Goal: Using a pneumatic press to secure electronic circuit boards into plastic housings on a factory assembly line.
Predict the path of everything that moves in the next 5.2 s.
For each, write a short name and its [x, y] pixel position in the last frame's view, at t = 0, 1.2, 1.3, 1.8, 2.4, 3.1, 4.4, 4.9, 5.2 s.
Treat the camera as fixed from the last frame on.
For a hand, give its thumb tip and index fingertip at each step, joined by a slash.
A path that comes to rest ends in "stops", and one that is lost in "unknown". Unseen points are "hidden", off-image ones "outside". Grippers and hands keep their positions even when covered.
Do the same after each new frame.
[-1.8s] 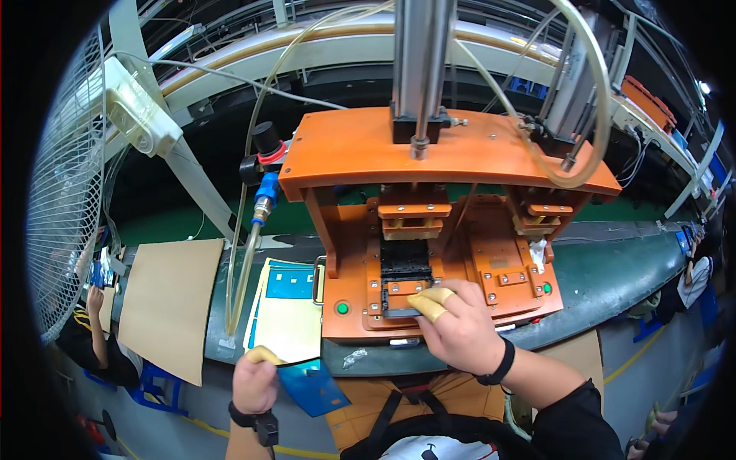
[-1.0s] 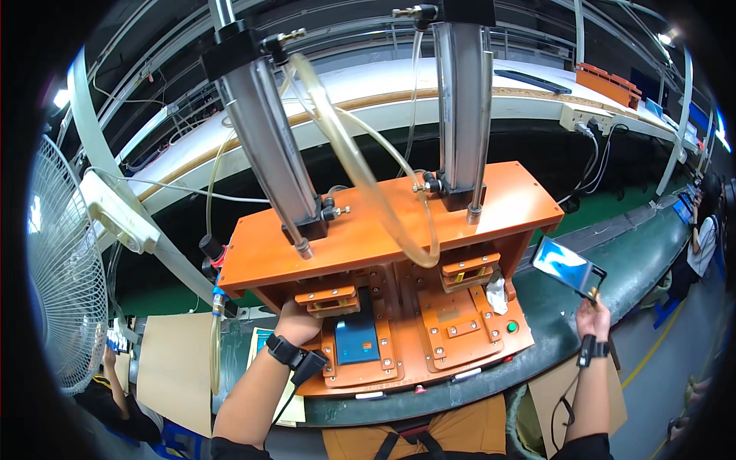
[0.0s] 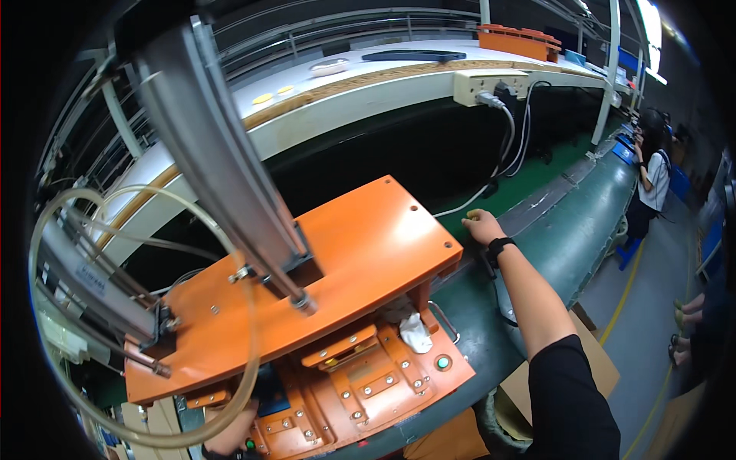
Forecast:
black plastic phone housing: hidden hidden hidden [492, 216] [490, 415] [310, 446] [271, 418] stops
blue adhesive film: [212, 426] [212, 426] [212, 426] [212, 426] [212, 426] [212, 426] [212, 426] [212, 426] [221, 439]
left hand: [250, 407]/[239, 385] outside/[251, 425] outside/[253, 424] outside/[245, 425] outside outside outside/[258, 440] outside outside
right hand: [460, 221]/[465, 214] [429, 228]/[449, 224] [431, 226]/[452, 224] [502, 214]/[499, 227] [513, 457]/[458, 417] outside outside outside outside

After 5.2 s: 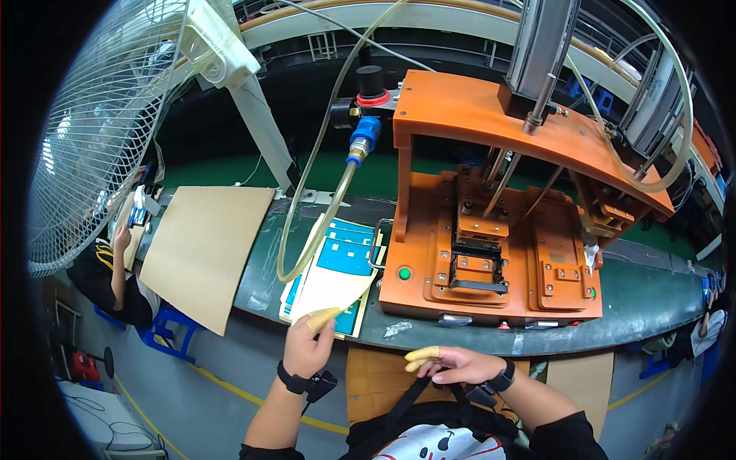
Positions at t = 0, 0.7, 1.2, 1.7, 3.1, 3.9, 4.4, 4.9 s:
black plastic phone housing: [478, 258] [478, 258] [478, 258] [478, 258] [506, 236] [614, 254] hidden hidden
blue adhesive film: [345, 256] [327, 303] [414, 337] [464, 383] [449, 307] [459, 244] [457, 244] [483, 231]
yellow backing sheet: [331, 290] [336, 340] [420, 381] [534, 372] hidden hidden hidden hidden
left hand: [332, 326]/[335, 314] [365, 389]/[348, 363] [395, 370]/[390, 358] [380, 358]/[393, 349] [394, 286]/[397, 268] [422, 213]/[423, 192] [392, 227]/[385, 205] [421, 221]/[418, 207]
right hand: [432, 379]/[408, 356] [352, 343]/[346, 331] [417, 382]/[406, 364] [540, 388]/[538, 379] [530, 268]/[538, 254] [626, 275]/[620, 273] [596, 216]/[590, 213] [601, 226]/[614, 216]

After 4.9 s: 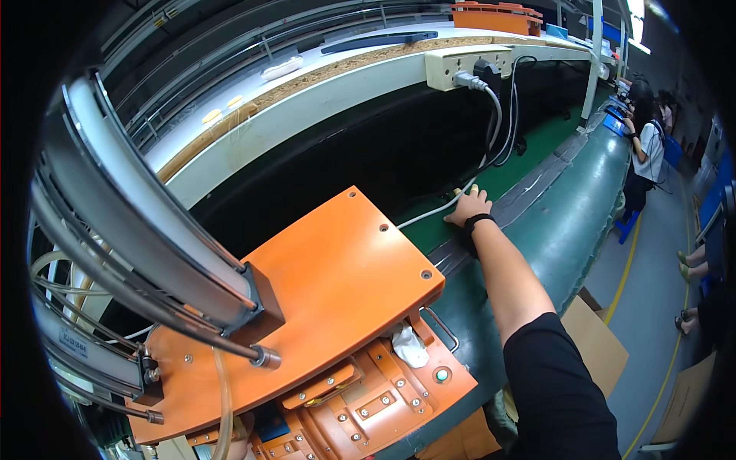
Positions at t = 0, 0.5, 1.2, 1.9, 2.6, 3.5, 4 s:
black plastic phone housing: hidden [444, 204] outside [270, 447] stops
left hand: [247, 413]/[240, 400] [250, 458]/[221, 435] outside outside/[266, 430] outside/[246, 458] outside outside
right hand: [448, 218]/[457, 192] [450, 213]/[460, 203] outside outside outside outside outside

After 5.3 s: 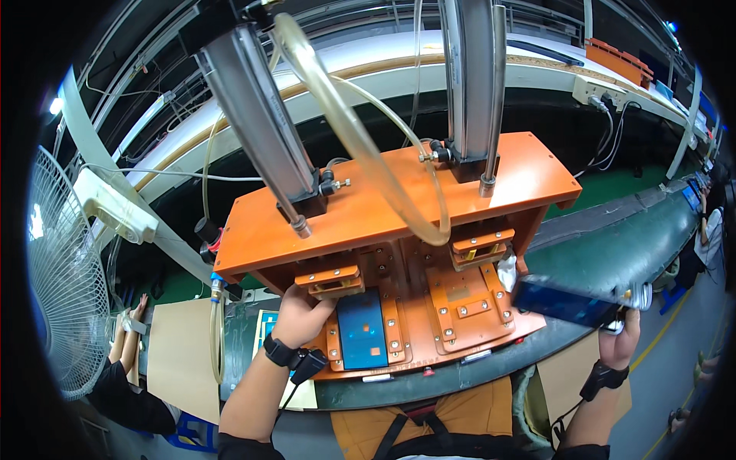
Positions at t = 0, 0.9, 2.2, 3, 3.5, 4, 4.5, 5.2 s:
black plastic phone housing: hidden hidden [589, 254] [368, 342] [354, 328] stops
blue adhesive film: [361, 328] [345, 313] [352, 303] hidden hidden hidden hidden hidden
yellow backing sheet: [296, 385] [296, 385] [296, 385] [296, 385] [296, 385] [296, 385] [296, 385] [273, 378]
left hand: [334, 299]/[330, 278] [290, 335]/[281, 321] [320, 369]/[312, 340] [370, 393]/[368, 347] [349, 364]/[356, 318] [331, 382]/[319, 355] [331, 422]/[309, 392] [306, 394]/[304, 386]
right hand: [631, 305]/[626, 290] [526, 201]/[519, 203] [591, 288]/[565, 274] [432, 396]/[393, 384] [448, 402]/[424, 387] [424, 415]/[406, 399] [367, 412]/[358, 404] [310, 396]/[311, 395]

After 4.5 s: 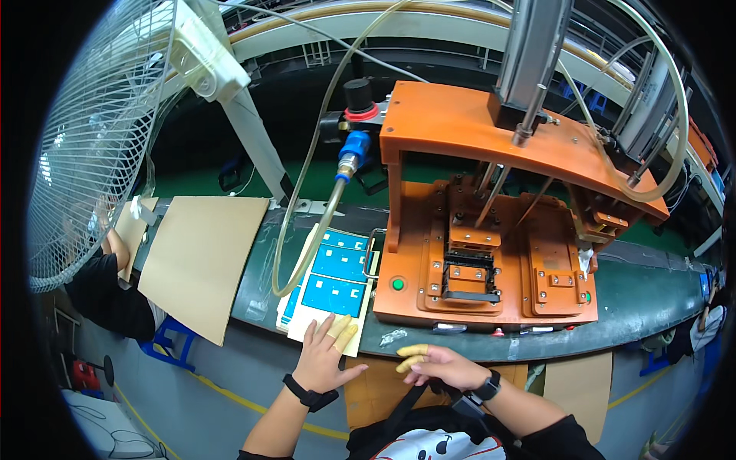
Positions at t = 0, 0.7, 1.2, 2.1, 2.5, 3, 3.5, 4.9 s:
black plastic phone housing: [470, 268] [470, 268] [470, 268] [470, 268] [501, 254] [625, 295] hidden hidden
blue adhesive film: [333, 296] [326, 300] [329, 299] [339, 368] [444, 333] [457, 263] [443, 255] [478, 237]
left hand: [364, 367]/[353, 328] [349, 329]/[348, 319] [351, 323]/[349, 316] [288, 337]/[290, 336] [398, 288]/[399, 285] [430, 220]/[429, 203] [422, 209]/[421, 187] [369, 289]/[364, 262]
right hand: [415, 364]/[401, 353] [351, 332]/[348, 332] [353, 331]/[349, 329] [455, 338]/[459, 319] [520, 292]/[522, 278] [649, 336]/[649, 323] [610, 253]/[605, 248] [587, 305]/[586, 283]

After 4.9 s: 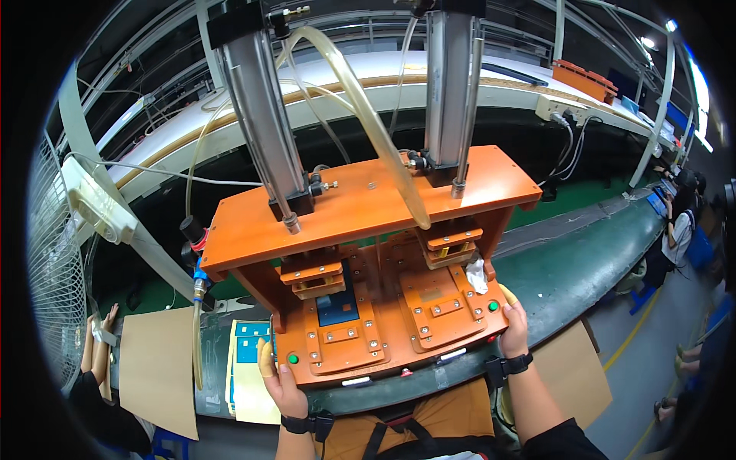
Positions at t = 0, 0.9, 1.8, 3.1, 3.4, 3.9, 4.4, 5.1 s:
black plastic phone housing: hidden hidden hidden [518, 203] [514, 202] [548, 232] [460, 376] [335, 327]
left hand: [281, 367]/[271, 346] [276, 366]/[269, 343] [273, 367]/[268, 345] [255, 385]/[255, 363] [257, 386]/[250, 363] [271, 370]/[263, 344] [387, 456]/[354, 416] [323, 366]/[315, 313]
right hand: [506, 307]/[498, 285] [503, 306]/[497, 286] [525, 285]/[493, 272] [509, 217]/[520, 205] [506, 211]/[516, 211] [565, 255]/[552, 254] [485, 441]/[430, 409] [420, 420]/[381, 401]

